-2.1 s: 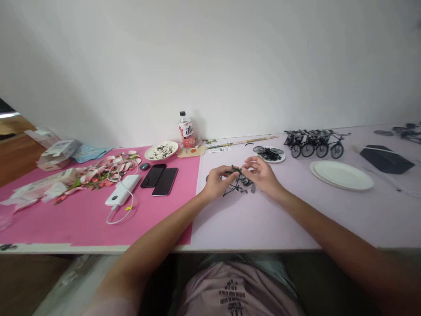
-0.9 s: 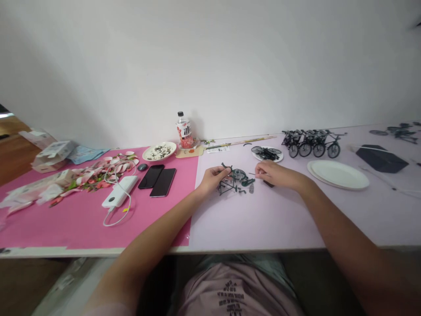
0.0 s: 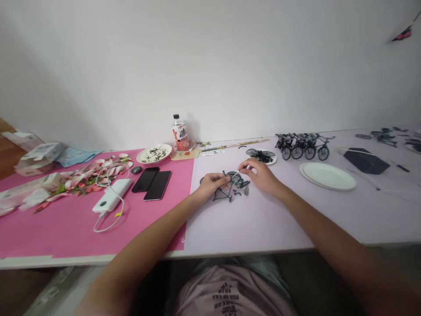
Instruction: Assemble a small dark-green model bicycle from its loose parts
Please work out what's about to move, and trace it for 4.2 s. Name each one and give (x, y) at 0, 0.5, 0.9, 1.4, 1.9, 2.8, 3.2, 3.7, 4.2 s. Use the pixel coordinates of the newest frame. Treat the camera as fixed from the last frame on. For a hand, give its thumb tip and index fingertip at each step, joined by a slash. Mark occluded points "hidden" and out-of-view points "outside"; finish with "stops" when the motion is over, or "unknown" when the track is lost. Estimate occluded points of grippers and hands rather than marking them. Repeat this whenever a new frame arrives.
small black screwdriver: (242, 169) (240, 170) (240, 172) (241, 174) (242, 176) stops
right hand: (241, 169)/(239, 172) (240, 170)/(239, 173) (240, 172)/(238, 174) (240, 173)/(239, 176) (237, 173)/(244, 181) (237, 176)/(243, 182) (238, 178)/(244, 182) (236, 175)/(248, 183) (237, 177)/(244, 182)

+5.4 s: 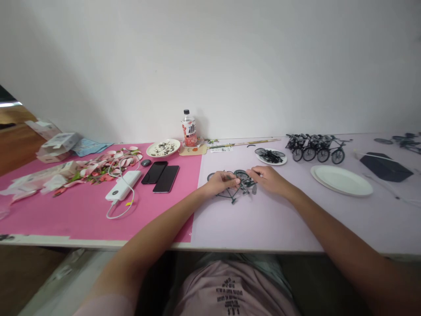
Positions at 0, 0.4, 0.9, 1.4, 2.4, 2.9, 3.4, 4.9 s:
dark-green model bicycle frame: (230, 190) (231, 190) (232, 186) (234, 181) stops
small black screwdriver: (253, 171) (248, 169) (253, 162) (252, 163) (252, 162) (253, 164) stops
left hand: (244, 183)/(238, 185) (245, 187)/(239, 185) (244, 182)/(237, 181) (239, 172)/(235, 171) (242, 165)/(229, 178) (244, 166)/(231, 177) (244, 166)/(232, 176) (239, 163)/(228, 172)
right hand: (246, 171)/(261, 178) (248, 167)/(256, 177) (247, 168)/(257, 172) (239, 179)/(252, 172) (241, 171)/(252, 173) (242, 171)/(251, 172) (242, 172)/(246, 171) (245, 171)/(250, 170)

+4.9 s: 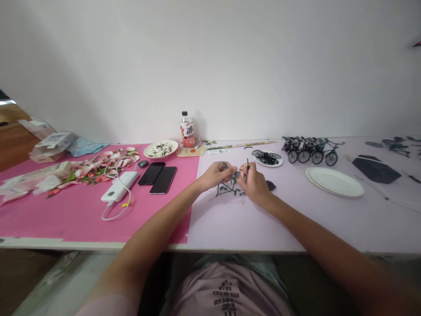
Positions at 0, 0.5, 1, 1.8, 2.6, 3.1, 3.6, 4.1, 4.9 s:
dark-green model bicycle frame: (228, 183) (211, 167) (203, 169) (198, 177) stops
small black screwdriver: (247, 167) (257, 161) (266, 155) (249, 165) (237, 157) (245, 157) (237, 165) (235, 167) (240, 171)
small dark handlebar piece: hidden hidden hidden hidden (231, 176) (231, 174) (231, 174) (229, 175) (222, 168)
left hand: (236, 165)/(225, 174) (221, 157)/(215, 162) (213, 159)/(206, 163) (204, 168)/(197, 161) (241, 177)/(241, 183) (238, 176)/(234, 177) (233, 175)/(233, 173) (230, 176)/(233, 175) (226, 168)/(224, 170)

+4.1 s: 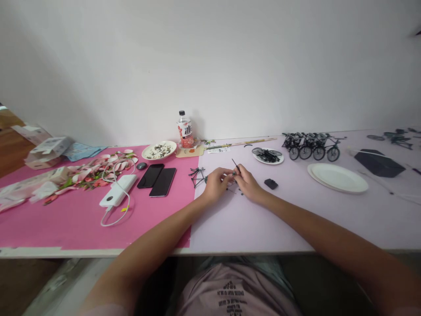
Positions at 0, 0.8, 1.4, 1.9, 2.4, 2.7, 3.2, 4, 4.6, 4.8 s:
small black screwdriver: (236, 166) (241, 170) (241, 171) (241, 171) (242, 171) (242, 171) (241, 170) (233, 179) (245, 180) (244, 181)
small dark handlebar piece: (230, 175) (223, 168) (221, 167) (221, 167) (223, 168) (222, 168) (222, 165) (212, 159) stops
left hand: (231, 175)/(234, 175) (227, 167)/(225, 170) (225, 166)/(223, 168) (226, 166)/(223, 168) (229, 167)/(224, 171) (230, 167)/(223, 172) (230, 165)/(225, 167) (215, 161)/(213, 161) stops
right hand: (233, 175)/(239, 176) (236, 167)/(244, 178) (235, 167)/(244, 178) (235, 167)/(244, 178) (235, 166)/(242, 178) (234, 168)/(242, 178) (234, 167)/(241, 176) (228, 182)/(237, 181) (237, 188)/(243, 189) (239, 192)/(241, 192)

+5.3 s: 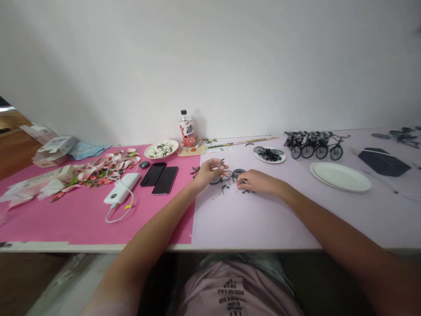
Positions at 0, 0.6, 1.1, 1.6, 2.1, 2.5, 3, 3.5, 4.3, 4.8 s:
small black screwdriver: (243, 181) (243, 178) (242, 180) (241, 170) (241, 169) (244, 167) (245, 168) (244, 169) stops
small dark handlebar piece: (220, 163) (221, 164) (222, 165) (226, 166) (227, 166) (228, 165) (230, 165) (230, 166) (225, 163) (223, 163)
left hand: (227, 167)/(221, 165) (228, 168)/(222, 164) (229, 169)/(224, 167) (232, 172)/(229, 169) (234, 171)/(230, 168) (234, 171)/(230, 167) (236, 173)/(231, 168) (235, 172)/(231, 168) stops
right hand: (237, 188)/(241, 190) (238, 183)/(239, 186) (237, 184)/(238, 187) (233, 173)/(235, 173) (233, 172)/(234, 172) (233, 170)/(234, 171) (232, 172)/(234, 171) (233, 171)/(235, 172) (231, 172)/(231, 172) (230, 174)/(231, 172)

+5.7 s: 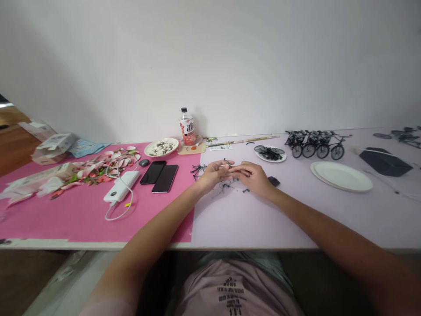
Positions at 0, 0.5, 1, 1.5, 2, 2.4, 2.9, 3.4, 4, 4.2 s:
small dark handlebar piece: (224, 162) (224, 163) (225, 164) (226, 165) (227, 165) (230, 167) (229, 168) stops
right hand: (231, 173)/(229, 172) (231, 174)/(231, 173) (233, 172)/(234, 166) (237, 165)/(237, 168) (237, 165)/(237, 167) (240, 161)/(240, 171) (234, 166)/(239, 178) (238, 169)/(235, 172) (242, 162)/(239, 162) (241, 164)/(240, 161)

